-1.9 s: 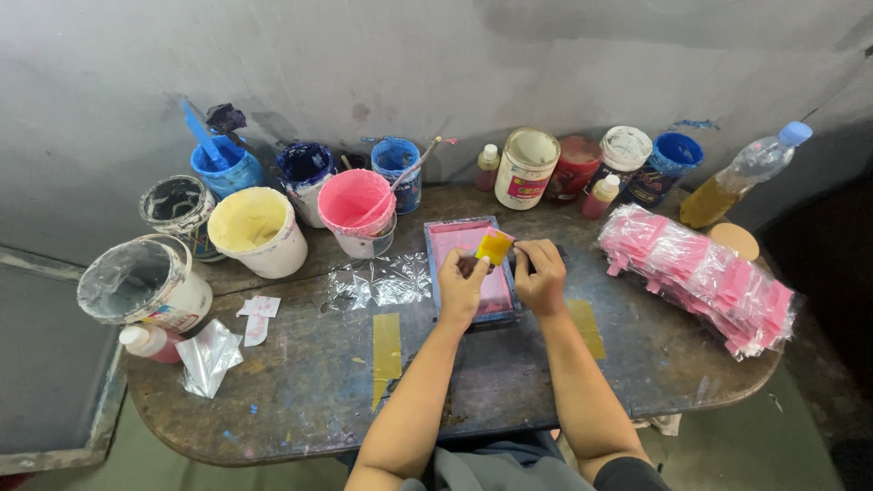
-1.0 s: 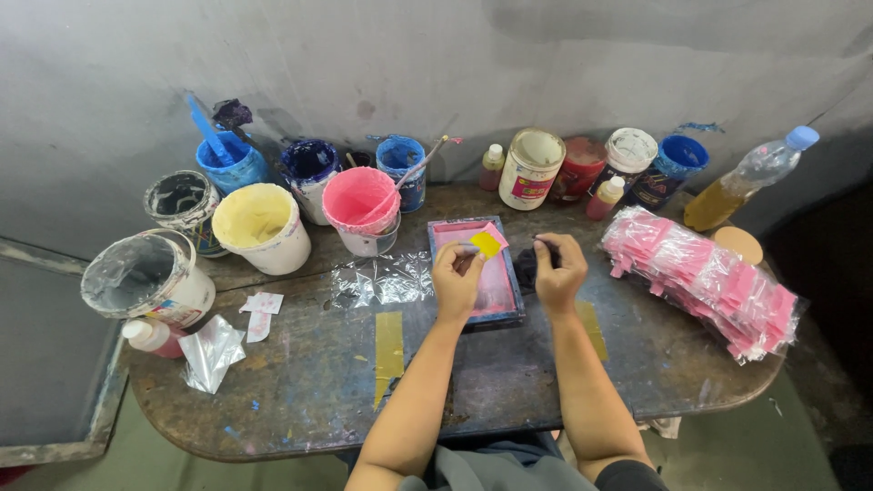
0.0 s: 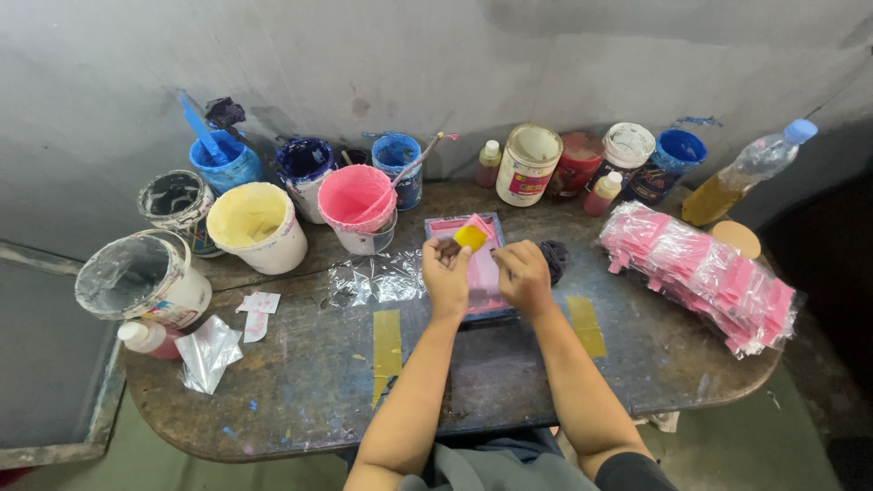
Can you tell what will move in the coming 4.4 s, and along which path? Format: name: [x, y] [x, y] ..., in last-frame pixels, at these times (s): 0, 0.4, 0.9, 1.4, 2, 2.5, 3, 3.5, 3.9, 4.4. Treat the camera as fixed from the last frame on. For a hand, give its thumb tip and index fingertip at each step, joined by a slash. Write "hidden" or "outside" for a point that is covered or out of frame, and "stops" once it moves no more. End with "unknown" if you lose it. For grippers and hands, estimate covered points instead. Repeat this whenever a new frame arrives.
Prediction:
small yellow squeegee: [472, 236] [463, 235] [494, 243] [495, 246] [448, 234] [449, 230] [487, 251] [493, 250] [488, 260] [494, 283]
dark crumpled rag: [551, 259] [551, 259] [551, 259] [551, 259] [530, 263] [557, 239] [565, 231] stops
left hand: [468, 247]/[447, 238] [463, 244]/[441, 238] [492, 256]/[481, 253] [491, 258]/[480, 253] [442, 240]/[426, 233] [448, 238]/[435, 230] [484, 254]/[484, 246] [454, 278]/[446, 260] [476, 332]/[444, 279] [471, 329]/[438, 281]
right hand: [495, 249]/[491, 254] [524, 238]/[521, 240] [499, 247]/[497, 246] [498, 251]/[495, 251] [531, 253]/[538, 243] [571, 235]/[589, 212] [490, 254]/[487, 244] [498, 252]/[497, 251] [488, 263]/[492, 260] [501, 287]/[502, 285]

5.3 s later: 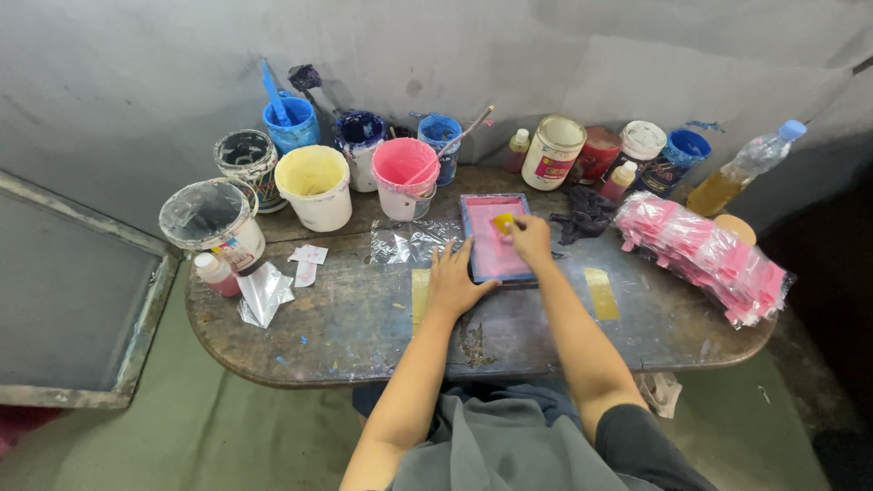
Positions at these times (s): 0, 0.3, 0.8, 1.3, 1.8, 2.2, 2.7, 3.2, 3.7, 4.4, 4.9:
small yellow squeegee: [505, 222] [495, 220] [503, 263] [500, 207] [484, 215] [487, 242] [497, 275] [506, 210] [502, 230] [514, 225] [509, 229]
left hand: [498, 285]/[470, 238] [500, 283]/[471, 237] [502, 282]/[473, 240] [499, 284]/[474, 254] stops
right hand: [507, 226]/[507, 222] [499, 218]/[494, 218] [510, 265]/[506, 265] [504, 207]/[502, 209] [491, 217]/[481, 214] [485, 251]/[486, 240] [509, 274]/[495, 273] [512, 210]/[503, 211] [513, 230]/[498, 228] [524, 227]/[516, 227] [521, 230]/[510, 228]

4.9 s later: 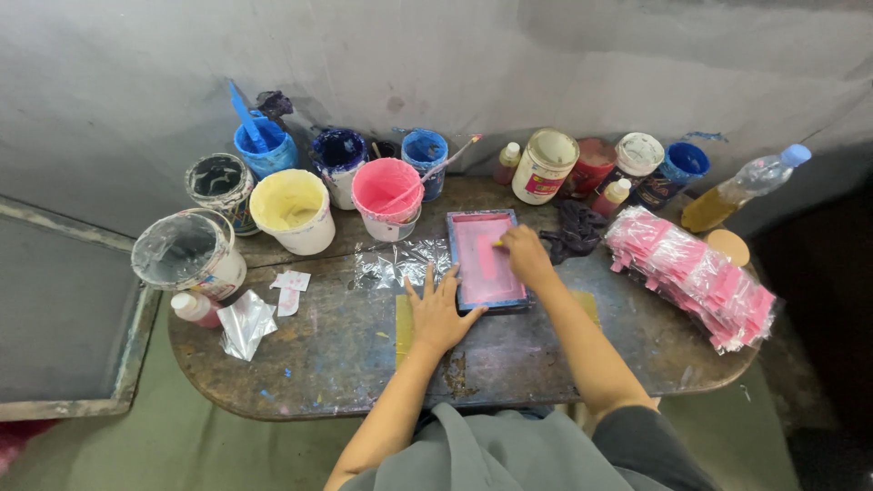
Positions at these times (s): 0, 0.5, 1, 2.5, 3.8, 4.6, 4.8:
small yellow squeegee: [498, 244] [505, 288] [490, 235] [490, 260] [486, 296] [465, 257] [475, 294]
left hand: [485, 309]/[460, 286] [487, 310]/[461, 285] [489, 311]/[462, 284] [457, 263]/[452, 240] stops
right hand: [510, 246]/[499, 243] [510, 290]/[508, 291] [489, 239]/[486, 235] [499, 262]/[488, 260] [499, 294]/[486, 296] [478, 259]/[463, 256] [489, 293]/[474, 293]

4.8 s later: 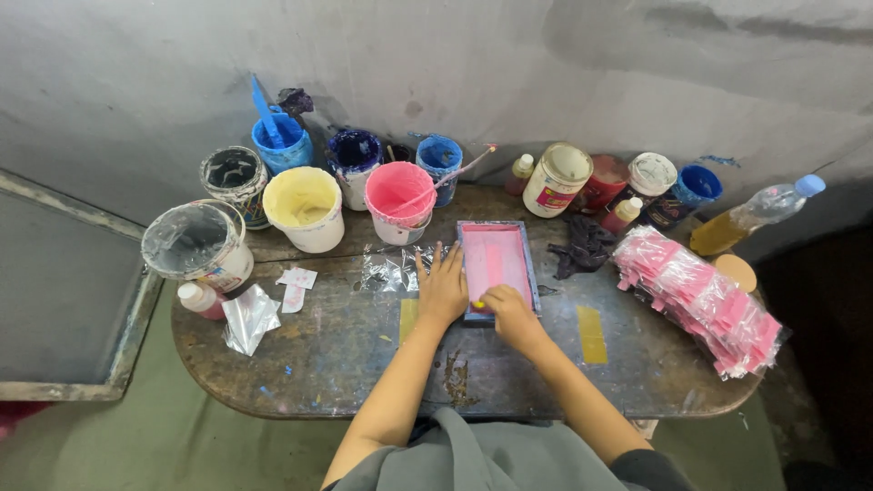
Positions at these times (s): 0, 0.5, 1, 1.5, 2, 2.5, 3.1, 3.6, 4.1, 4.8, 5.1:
small yellow squeegee: [480, 304] [484, 228] [494, 309] [494, 237] [508, 289] [508, 249] [487, 301] [490, 260] [504, 254] [503, 297] [488, 237]
right hand: [494, 304]/[479, 303] [494, 231]/[485, 228] [509, 309]/[493, 308] [505, 238]/[493, 234] [520, 292]/[507, 294] [516, 253]/[508, 249] [491, 304]/[490, 302] [495, 265]/[489, 260] [511, 258]/[506, 259] [516, 300]/[500, 297] [499, 236]/[487, 234]

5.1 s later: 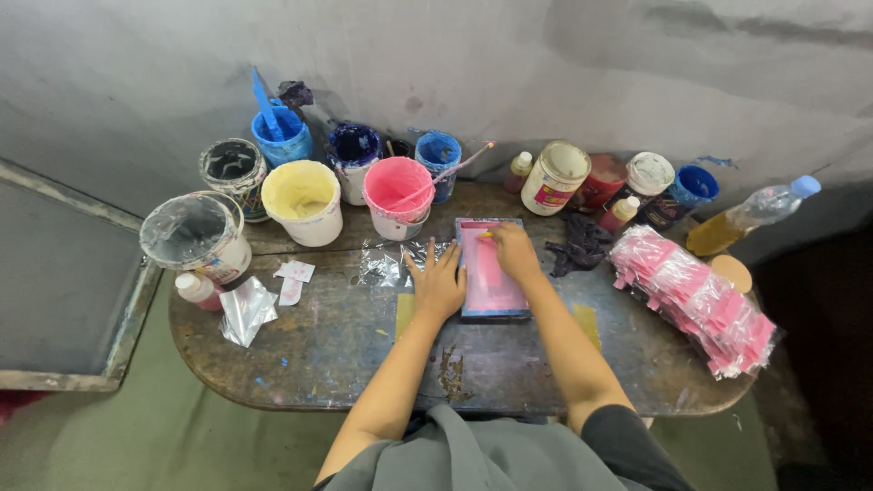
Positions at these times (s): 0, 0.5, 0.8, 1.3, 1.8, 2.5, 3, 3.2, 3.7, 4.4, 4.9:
small yellow squeegee: [487, 236] [489, 298] [484, 259] [475, 278] [475, 234] [484, 289] [490, 231] [487, 256] [503, 264] [507, 306] [491, 233]
left hand: [463, 267]/[461, 248] [464, 269]/[462, 247] [462, 269]/[461, 249] [462, 269]/[462, 247] [462, 268]/[462, 247] [464, 270]/[464, 247] [484, 328]/[471, 282] [484, 322]/[470, 281] stops
right hand: [498, 235]/[486, 233] [502, 298]/[487, 297] [492, 262]/[483, 259] [488, 279]/[473, 277] [478, 236]/[470, 237] [493, 293]/[484, 291] [498, 230]/[488, 229] [496, 255]/[485, 255] [512, 265]/[500, 266] [522, 308]/[508, 305] [497, 234]/[489, 231]

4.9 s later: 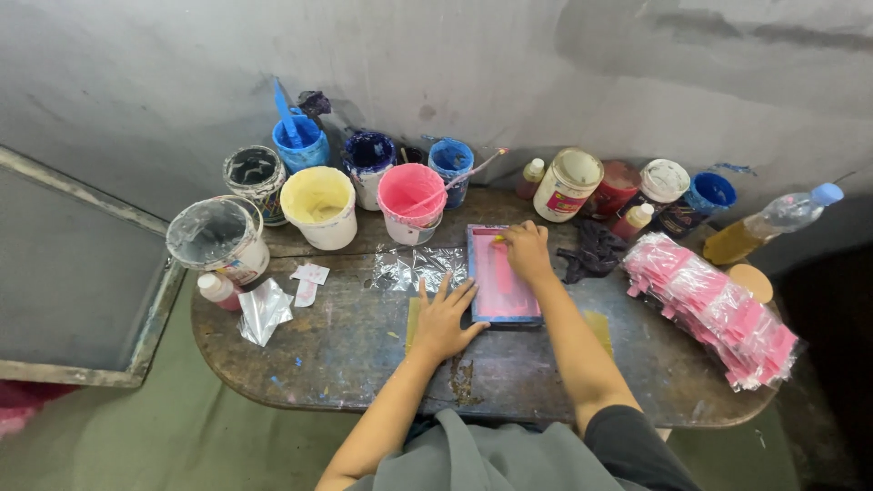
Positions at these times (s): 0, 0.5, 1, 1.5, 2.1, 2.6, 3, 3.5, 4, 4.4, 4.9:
small yellow squeegee: [499, 239] [513, 307] [517, 244] [523, 309] [507, 257] [503, 306] [514, 241] [509, 298] [497, 251] [501, 299] [483, 239]
right hand: [505, 240]/[497, 237] [526, 309]/[513, 307] [528, 247]/[517, 245] [530, 313]/[524, 311] [511, 262]/[509, 259] [516, 309]/[507, 308] [523, 245]/[517, 240] [521, 301]/[510, 298] [508, 254]/[497, 251] [514, 303]/[504, 301] [492, 244]/[484, 242]

